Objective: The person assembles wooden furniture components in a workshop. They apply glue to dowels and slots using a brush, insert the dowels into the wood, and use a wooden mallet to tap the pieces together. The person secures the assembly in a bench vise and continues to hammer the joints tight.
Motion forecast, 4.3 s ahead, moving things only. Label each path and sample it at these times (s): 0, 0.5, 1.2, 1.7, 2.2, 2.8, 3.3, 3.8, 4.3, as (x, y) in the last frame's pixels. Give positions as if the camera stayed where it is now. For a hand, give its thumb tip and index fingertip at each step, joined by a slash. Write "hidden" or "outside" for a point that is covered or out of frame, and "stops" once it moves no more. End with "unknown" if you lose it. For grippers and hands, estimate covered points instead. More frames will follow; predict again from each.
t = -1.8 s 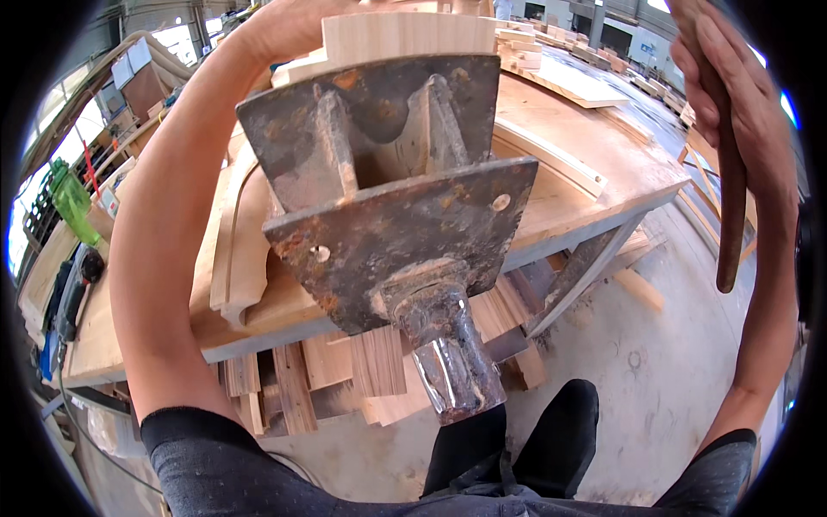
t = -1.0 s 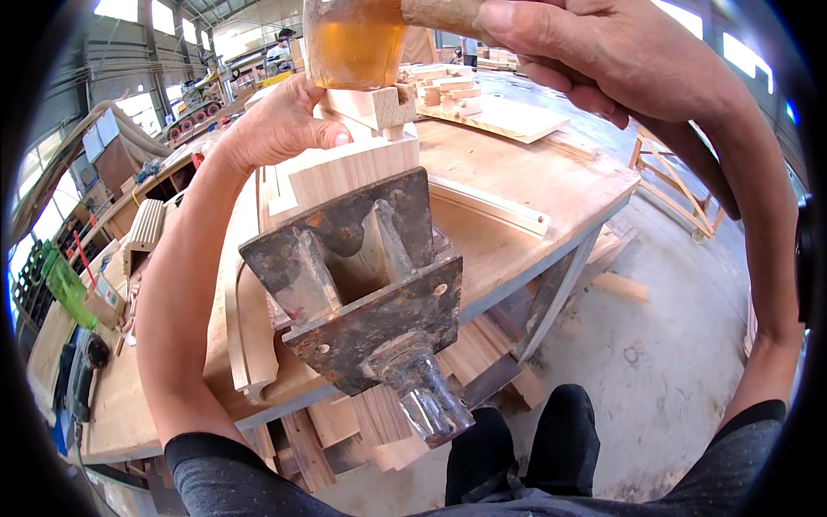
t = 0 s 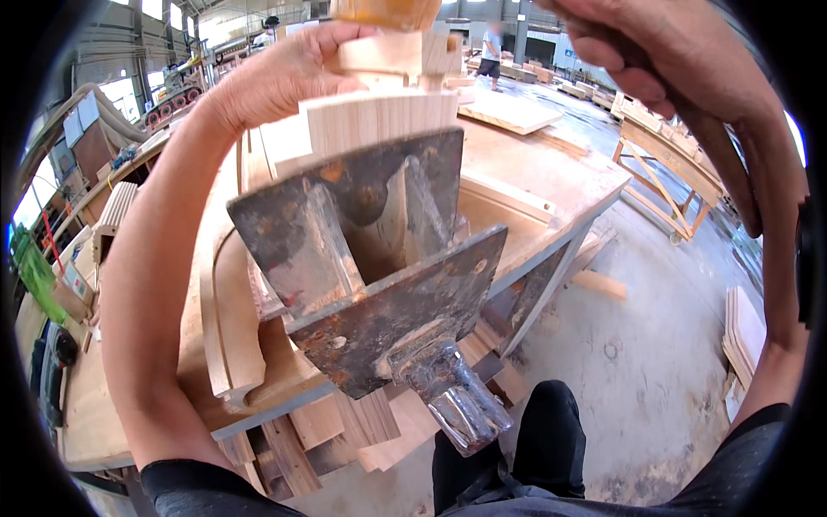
wooden-handled mallet with amber head: (407, 10) outside outside outside (726, 82) outside (541, 155) (493, 61) (315, 26)
fluted wooden panel assembly with side rails: (375, 103) (377, 126) (377, 128) (378, 127) (379, 132) (321, 153) (259, 185) (277, 203) (292, 184)
left hand: (367, 101)/(394, 48) (378, 116)/(394, 55) (377, 116)/(392, 62) (380, 116)/(389, 68) (381, 124)/(395, 67) (361, 123)/(372, 70) (309, 157)/(372, 82) (349, 89)/(287, 99) (346, 128)/(321, 129)
right hand: outside outside outside outside outside outside (571, 176)/(539, 169) (536, 92)/(500, 89) (343, 41)/(323, 39)

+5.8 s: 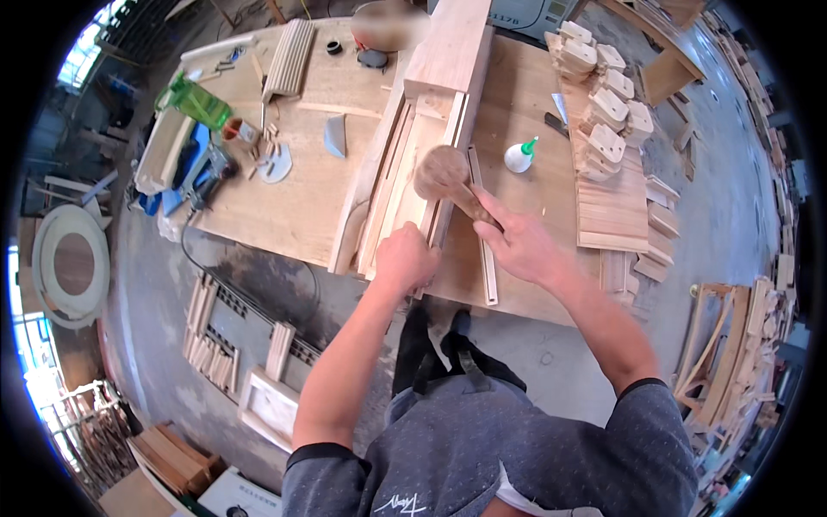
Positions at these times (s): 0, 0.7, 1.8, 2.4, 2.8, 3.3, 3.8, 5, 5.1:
wooden-handled mallet with amber head: (465, 198) (532, 263) (520, 253) stops
fluted wooden panel assembly with side rails: (411, 187) (411, 184) (421, 191) (421, 191) (421, 189) (426, 190) (426, 187) (433, 189) (431, 192)
left hand: (434, 250)/(412, 246) (428, 282)/(404, 266) (394, 344)/(373, 318) (406, 328)/(397, 323) (391, 307)/(400, 314) (392, 319)/(389, 312) (404, 328)/(395, 316) (387, 320)/(396, 318) (389, 324)/(390, 317)
right hand: (491, 235)/(486, 201) (535, 271)/(530, 264) (395, 331)/(408, 329) (449, 242)/(473, 234) (428, 226)/(445, 225) (441, 224)/(450, 224) (440, 223)/(450, 221) (446, 220)/(457, 211) (444, 223)/(455, 212)

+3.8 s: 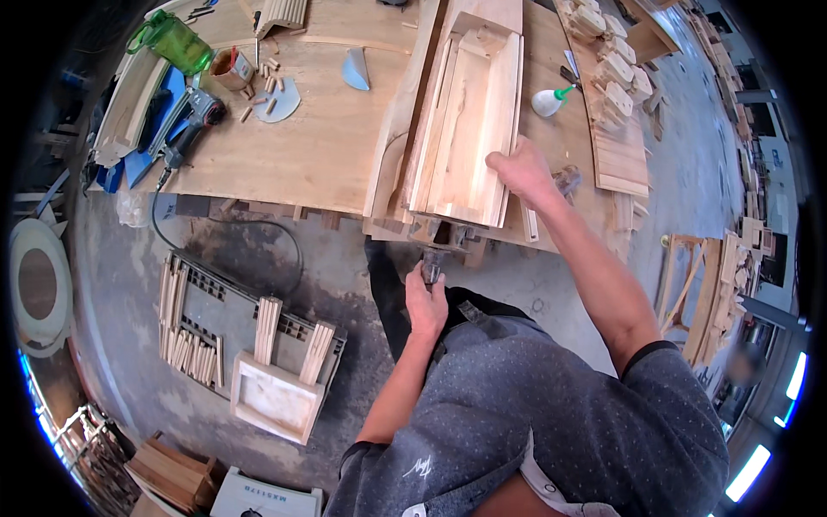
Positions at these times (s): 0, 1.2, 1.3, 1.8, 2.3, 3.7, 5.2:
wooden-handled mallet with amber head: (567, 185) (567, 185) (567, 185) (567, 185) (567, 185) hidden (524, 125)
fluted wooden panel assembly with side rails: (468, 123) (473, 126) (472, 128) (471, 141) (470, 130) (459, 125) (395, 137)
left hand: (439, 276)/(426, 266) (419, 270)/(426, 267) (427, 273)/(422, 266) (431, 279)/(443, 279) (419, 275)/(432, 277) (466, 149)/(444, 108) (445, 148)/(443, 136)
right hand: (494, 157)/(496, 157) (497, 155)/(500, 148) (498, 157)/(499, 148) (502, 161)/(507, 152) (500, 165)/(511, 158) (549, 140)/(525, 138) (546, 141)/(552, 108)

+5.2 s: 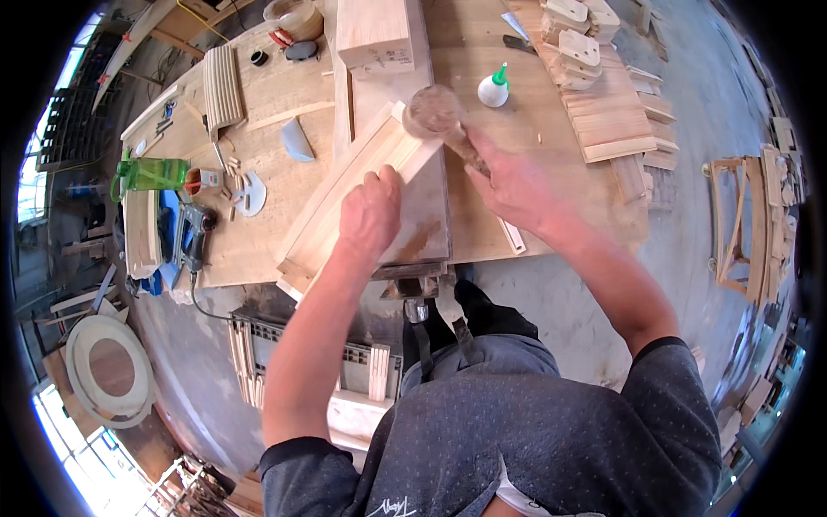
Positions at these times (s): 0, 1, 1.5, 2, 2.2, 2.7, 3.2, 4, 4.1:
wooden-handled mallet with amber head: (459, 142) (550, 218) (537, 172) (464, 146) (494, 110) (498, 79) (500, 166) (550, 218) (550, 216)
fluted wooden panel assembly with side rails: (346, 200) (344, 185) (355, 180) (347, 196) (351, 195) (352, 193) (350, 176) (370, 178) (373, 178)
left hand: (391, 197)/(382, 188) (355, 179)/(347, 144) (382, 190)/(375, 175) (391, 179)/(384, 170) (399, 177)/(384, 165) (396, 172)/(381, 160) (384, 171)/(371, 153) (398, 182)/(384, 157) (405, 184)/(392, 161)
right hand: (472, 164)/(471, 117) (546, 235)/(554, 215) (541, 202)/(546, 171) (478, 183)/(481, 141) (500, 170)/(509, 116) (512, 159)/(520, 100) (519, 201)/(521, 165) (550, 240)/(547, 231) (551, 239)/(548, 227)

